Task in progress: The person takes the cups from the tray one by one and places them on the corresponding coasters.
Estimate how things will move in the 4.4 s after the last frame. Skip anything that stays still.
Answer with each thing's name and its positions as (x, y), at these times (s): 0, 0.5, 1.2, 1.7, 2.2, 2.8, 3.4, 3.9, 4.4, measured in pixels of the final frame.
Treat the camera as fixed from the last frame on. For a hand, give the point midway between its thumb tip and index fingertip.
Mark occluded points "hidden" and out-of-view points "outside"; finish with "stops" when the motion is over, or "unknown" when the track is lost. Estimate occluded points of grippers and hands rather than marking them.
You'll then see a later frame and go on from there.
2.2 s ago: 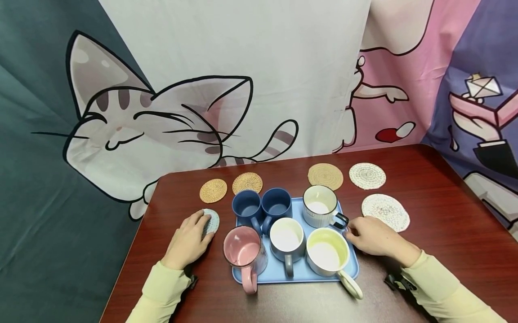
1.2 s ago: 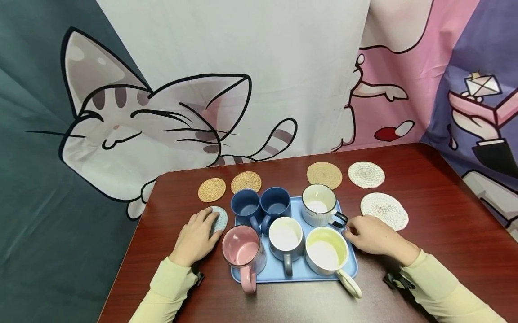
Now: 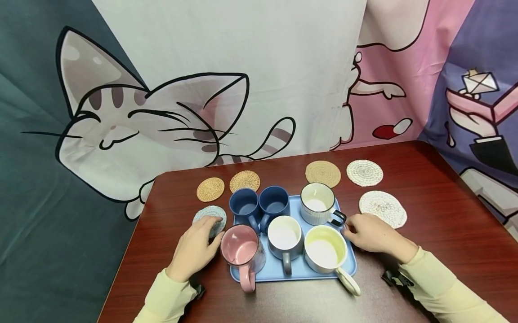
pink patterned mug: (242, 250) (242, 250) (242, 250) (243, 250) (242, 248) (242, 247) (239, 249) (214, 238) (198, 212)
left hand: (221, 227) (215, 247) (236, 282) (249, 287) (235, 282) (224, 268) (205, 268) (180, 255) (172, 222)

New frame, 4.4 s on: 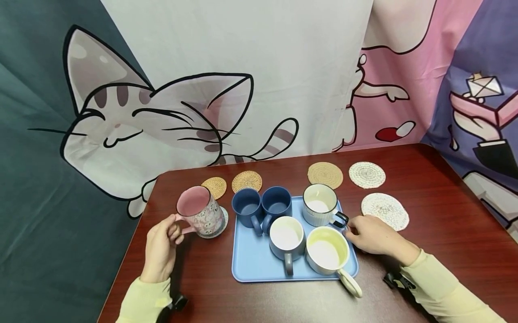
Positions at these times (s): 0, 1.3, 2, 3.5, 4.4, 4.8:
pink patterned mug: (200, 211) (205, 176) stops
left hand: (174, 221) (185, 185) (186, 185) (176, 189) (231, 223) (250, 228)

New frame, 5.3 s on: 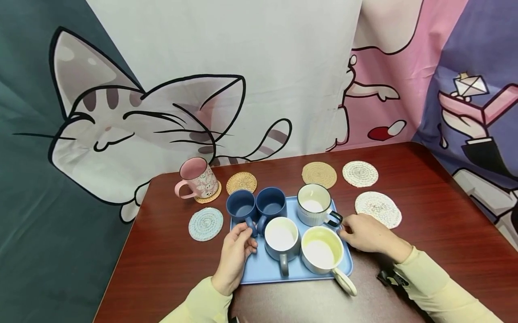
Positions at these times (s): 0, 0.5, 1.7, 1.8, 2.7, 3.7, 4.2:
dark blue mug: (242, 208) (242, 208) (240, 208) (240, 207) (237, 190) (238, 176) (237, 176)
left hand: (252, 228) (252, 230) (233, 226) (232, 225) (223, 206) (226, 188) (227, 188)

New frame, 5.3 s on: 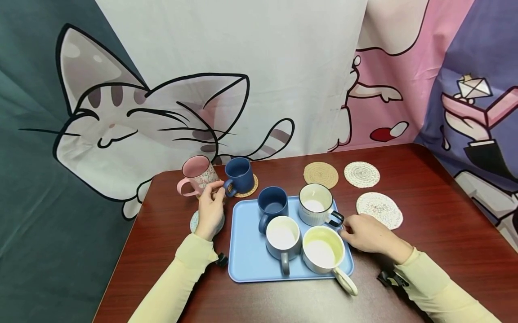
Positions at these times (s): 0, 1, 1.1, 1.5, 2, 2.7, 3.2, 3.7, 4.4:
dark blue mug: (273, 204) (273, 204) (273, 204) (273, 204) (270, 204) (268, 205) (259, 210) (234, 209) (202, 211)
left hand: (222, 186) (256, 217) (259, 219) (263, 223) (261, 223) (253, 220) (242, 223) (215, 225) (184, 227)

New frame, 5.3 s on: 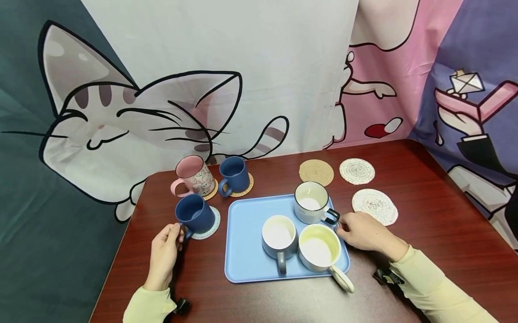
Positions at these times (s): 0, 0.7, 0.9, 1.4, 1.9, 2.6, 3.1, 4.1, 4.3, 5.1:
left hand: (178, 230) (174, 227) (170, 226) (184, 229) (226, 229) (228, 229) (226, 233) stops
right hand: (344, 233) (344, 233) (344, 233) (344, 233) (344, 233) (344, 233) (343, 232) (327, 222) (328, 222) (332, 219)

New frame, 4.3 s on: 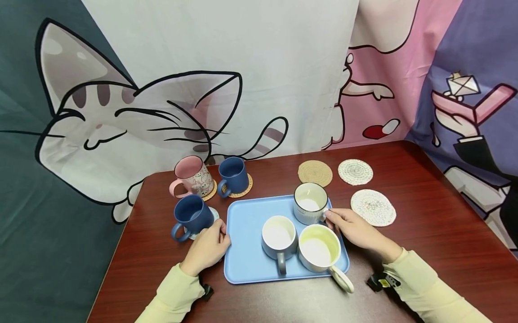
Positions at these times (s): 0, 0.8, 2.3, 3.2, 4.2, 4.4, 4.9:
white mug with black rim and handle: (310, 204) (310, 203) (318, 168) stops
right hand: (328, 222) (332, 220) (336, 179) (334, 175) (343, 177) (348, 183) (349, 225)

